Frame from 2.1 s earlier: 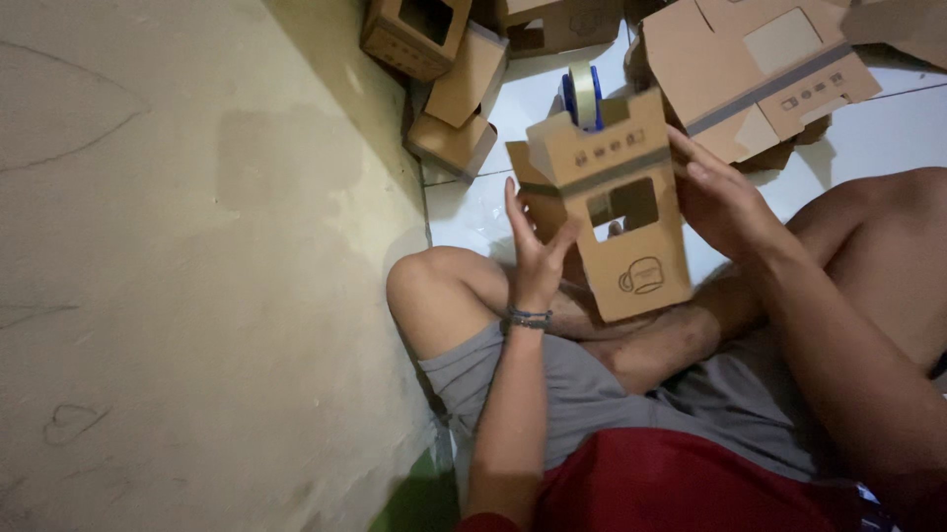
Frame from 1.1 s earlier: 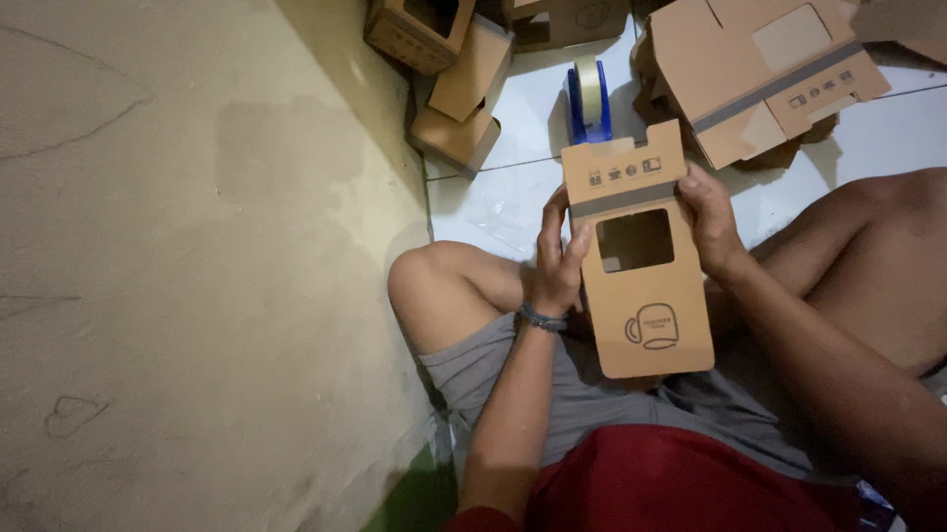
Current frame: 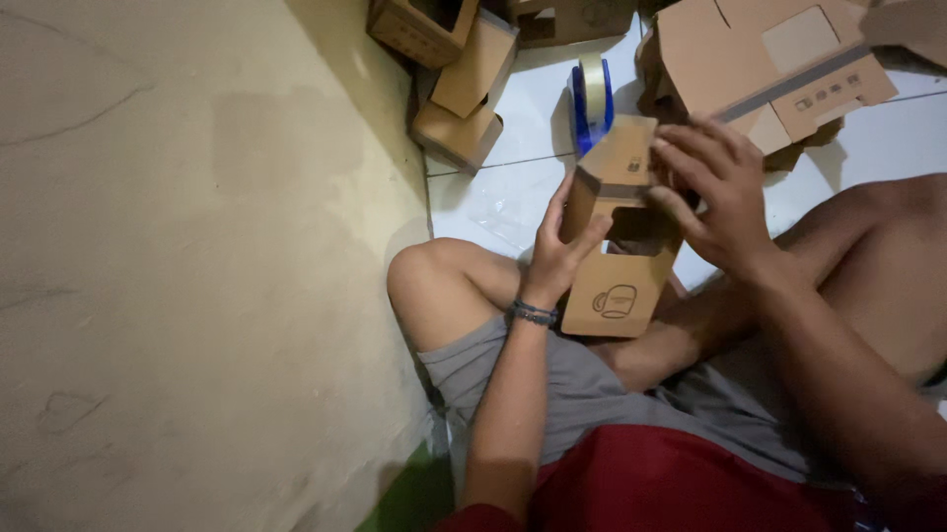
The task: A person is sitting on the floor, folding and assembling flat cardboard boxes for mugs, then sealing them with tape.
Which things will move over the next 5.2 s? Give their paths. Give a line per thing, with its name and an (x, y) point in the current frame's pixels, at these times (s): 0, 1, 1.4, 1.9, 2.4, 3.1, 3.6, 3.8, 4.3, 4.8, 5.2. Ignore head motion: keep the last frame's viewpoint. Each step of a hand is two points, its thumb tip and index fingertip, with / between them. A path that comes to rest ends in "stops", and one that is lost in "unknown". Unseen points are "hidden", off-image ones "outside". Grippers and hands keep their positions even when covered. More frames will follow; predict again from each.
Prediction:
brown cardboard mug box: (621, 229) (629, 236) (622, 230) (630, 204) (658, 111) (612, 202) (609, 202) (599, 204) (600, 216) (595, 220) (568, 215)
left hand: (602, 226)/(572, 180) (616, 233)/(576, 179) (617, 236)/(578, 182) (612, 232)/(609, 228) (587, 233)/(575, 204) (610, 254)/(599, 213) (624, 258)/(613, 220) (617, 260)/(604, 224) (621, 269)/(617, 240) (616, 276)/(622, 246) (584, 246)/(572, 215)
right hand: (657, 193)/(662, 150) (670, 193)/(652, 185) (655, 229)/(654, 240) (636, 230)/(642, 216) (689, 179)/(702, 182) (686, 191)/(648, 155) (619, 222)/(634, 185) (612, 225)/(626, 172) (627, 220)/(614, 185) (615, 214)/(608, 192) (623, 176)/(598, 181)

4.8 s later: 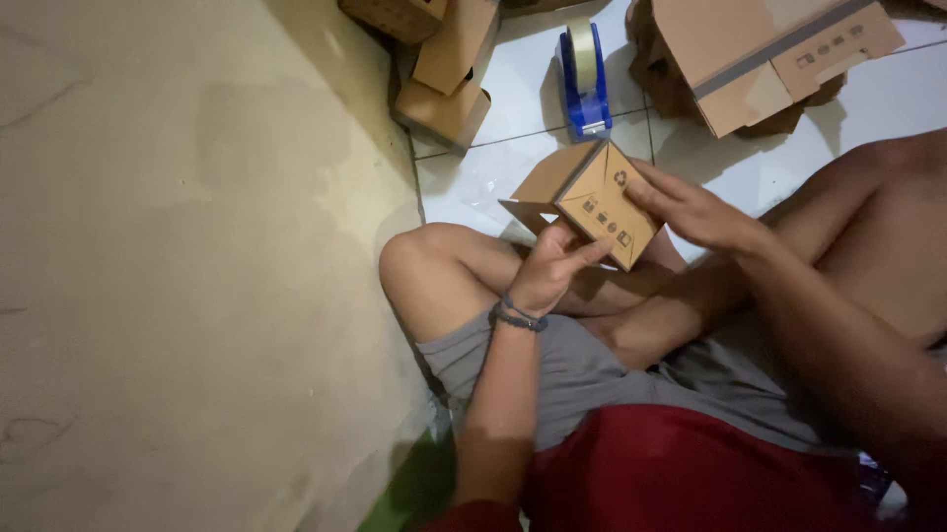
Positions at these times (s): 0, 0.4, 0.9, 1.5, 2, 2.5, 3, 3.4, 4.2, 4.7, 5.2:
brown cardboard mug box: (589, 199) (561, 195) (531, 178) (512, 175) (521, 174) (528, 174) (531, 173) (536, 178) (531, 177) (533, 182) (580, 180)
blue tape dispenser: (584, 81) (584, 81) (584, 81) (580, 80) (601, 75) (606, 70) (605, 73) stops
left hand: (613, 256)/(617, 225) (578, 227)/(565, 195) (558, 205)/(537, 179) (536, 198)/(517, 177) (541, 205)/(528, 179) (546, 204)/(532, 174) (547, 204)/(536, 180) (525, 199)/(531, 180) (510, 190)/(525, 172) (523, 189)/(528, 183) (602, 204)/(595, 195)
right hand: (610, 193)/(601, 169) (617, 151)/(591, 158) (575, 107)/(584, 116) (603, 113)/(599, 117) (634, 94)/(628, 102) (640, 102)/(634, 105) (650, 113)/(646, 121) (633, 134)/(626, 138) (609, 140)/(599, 153) (614, 157)/(618, 162) (630, 213)/(643, 166)

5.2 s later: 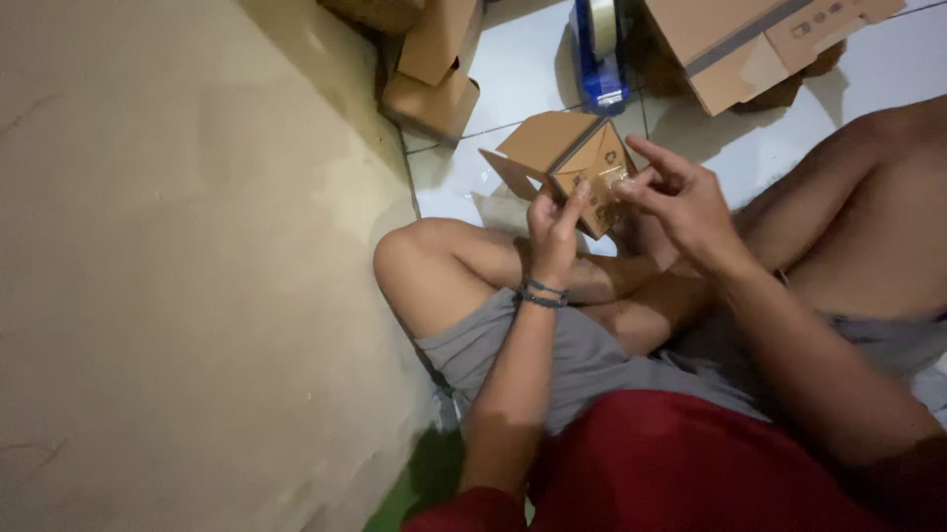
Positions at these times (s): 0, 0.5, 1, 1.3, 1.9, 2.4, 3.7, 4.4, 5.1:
brown cardboard mug box: (570, 167) (568, 170) (547, 159) (538, 171) (601, 191) (578, 196) hidden hidden hidden
brown cardboard mug box: (762, 37) (762, 37) (762, 37) (762, 37) (762, 37) (762, 37) (762, 37) outside outside
left hand: (593, 190)/(586, 182) (583, 189)/(578, 178) (580, 209)/(576, 213) (521, 173)/(520, 170) (608, 229)/(597, 196) (598, 235)/(593, 201) (587, 203)/(592, 184) (597, 212)/(605, 194) (593, 217)/(599, 196)
right hand: (622, 198)/(633, 149) (610, 192)/(624, 171) (592, 196)/(621, 181) (622, 214)/(617, 186) (615, 199)/(630, 139) (604, 224)/(614, 137) outside (677, 91)/(734, 30) (773, 46)/(776, 14)

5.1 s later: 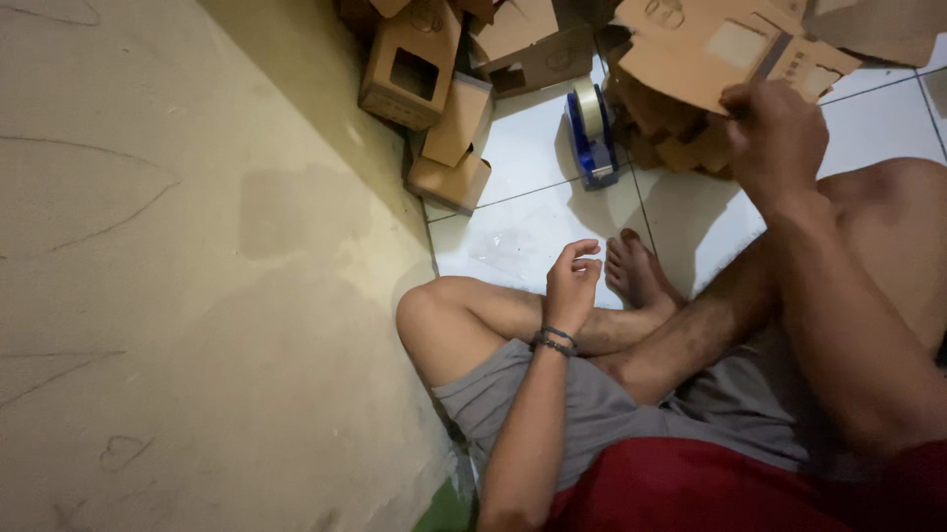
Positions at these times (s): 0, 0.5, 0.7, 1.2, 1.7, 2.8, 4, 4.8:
brown cardboard mug box: (728, 47) (601, 229) (607, 229) (596, 224) (613, 210) (619, 229) (649, 254) (610, 283)
left hand: (596, 270)/(600, 253) (500, 246)/(568, 225) (567, 259)/(564, 243) (601, 281)/(609, 253) (570, 246)/(550, 222) (593, 269)/(542, 211) (588, 261)/(570, 214) (551, 251)/(555, 249)
right hand: (733, 125)/(731, 101) (671, 180)/(658, 183) (670, 189)/(652, 166) (615, 251)/(645, 155) (660, 215)/(642, 219) (659, 194)/(642, 161) (704, 157)/(688, 196) (644, 183)/(619, 225)

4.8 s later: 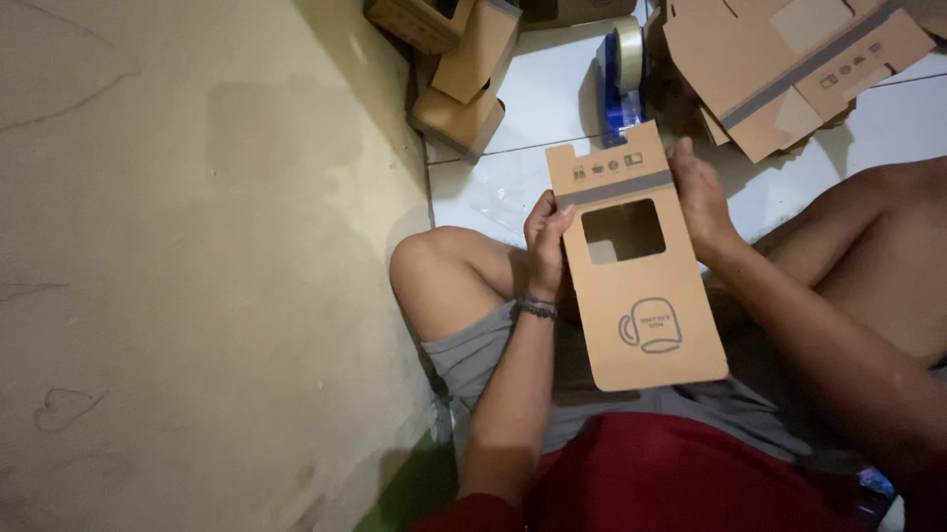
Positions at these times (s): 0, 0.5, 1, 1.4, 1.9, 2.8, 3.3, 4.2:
brown cardboard mug box: (630, 251) (644, 234) (620, 187) (637, 177) (638, 187) (633, 157) (627, 130) (590, 175)
left hand: (572, 209)/(576, 207) (604, 208)/(587, 188) (615, 217)/(557, 163) (641, 235)/(582, 160) (633, 225)/(576, 165) (626, 219)/(619, 219) (586, 203)/(577, 181) (609, 213)/(600, 192)
right hand: (689, 144)/(650, 189) (722, 134)/(702, 169) (669, 168)/(683, 124) (716, 152)/(718, 166) (681, 192)/(659, 162) (640, 218)/(650, 211) (652, 181)/(671, 179) (786, 168)/(763, 162)

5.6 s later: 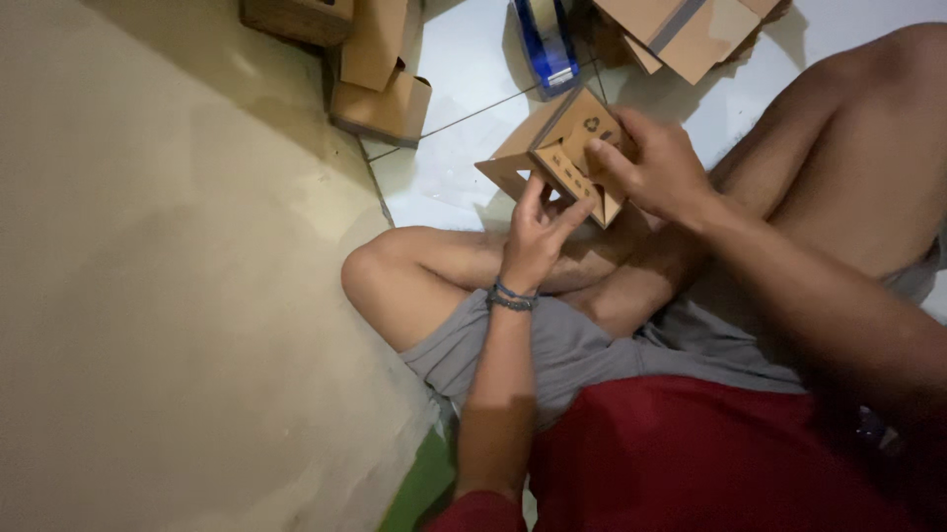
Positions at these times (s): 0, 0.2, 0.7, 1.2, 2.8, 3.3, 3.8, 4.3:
brown cardboard mug box: (562, 157) (568, 166) (588, 177) (544, 185) (517, 203) (518, 195) (507, 198) (507, 198)
black smartphone: hidden hidden hidden hidden hidden hidden (826, 367) (620, 369)
left hand: (598, 212)/(573, 161) (581, 213)/(562, 177) (595, 225)/(579, 188) (575, 208)/(555, 185) (604, 220)/(580, 219) (597, 225)/(573, 193) (749, 367)/(802, 326) (587, 400)/(588, 355)
right hand: (589, 151)/(598, 118) (599, 168)/(596, 114) (594, 177)/(606, 170) (792, 214)/(790, 215) unknown

